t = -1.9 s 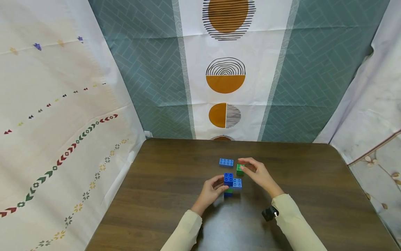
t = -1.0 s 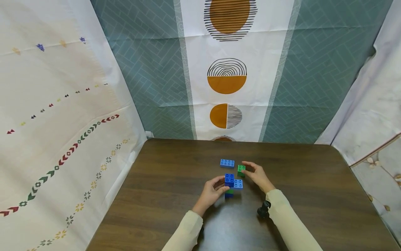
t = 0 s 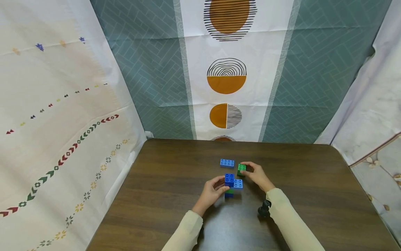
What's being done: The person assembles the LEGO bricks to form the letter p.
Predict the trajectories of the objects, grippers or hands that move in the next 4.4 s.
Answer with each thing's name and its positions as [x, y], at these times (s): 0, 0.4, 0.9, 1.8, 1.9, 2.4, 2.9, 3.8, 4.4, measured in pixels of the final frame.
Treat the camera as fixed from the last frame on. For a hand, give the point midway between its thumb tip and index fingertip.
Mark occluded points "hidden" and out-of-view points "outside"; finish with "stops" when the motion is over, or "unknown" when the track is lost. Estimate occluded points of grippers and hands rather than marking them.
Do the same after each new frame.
green square LEGO brick: [241, 169] [243, 168] [244, 169] [246, 175] [246, 177] [244, 180] stops
right hand: [239, 168] [240, 167] [241, 168] [243, 174] [243, 175] [242, 179] [240, 180] [240, 180] [241, 172]

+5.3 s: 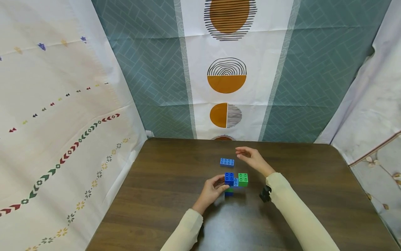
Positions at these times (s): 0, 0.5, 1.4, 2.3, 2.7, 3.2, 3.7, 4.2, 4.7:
light blue long LEGO brick: [227, 162] [227, 162] [227, 163] [228, 162] [231, 162] [234, 158] [234, 157] [235, 161] [235, 167]
right hand: [235, 153] [233, 155] [231, 164] [232, 163] [235, 162] [237, 158] [238, 158] [239, 162] [240, 168]

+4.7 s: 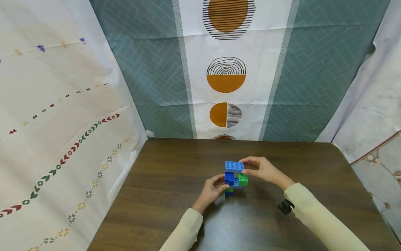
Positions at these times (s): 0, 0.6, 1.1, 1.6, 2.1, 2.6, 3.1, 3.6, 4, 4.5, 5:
right hand: [239, 168] [239, 173] [239, 175] [234, 174] [234, 175] [233, 175] [233, 175] [235, 174] [243, 177] [245, 178] [243, 172]

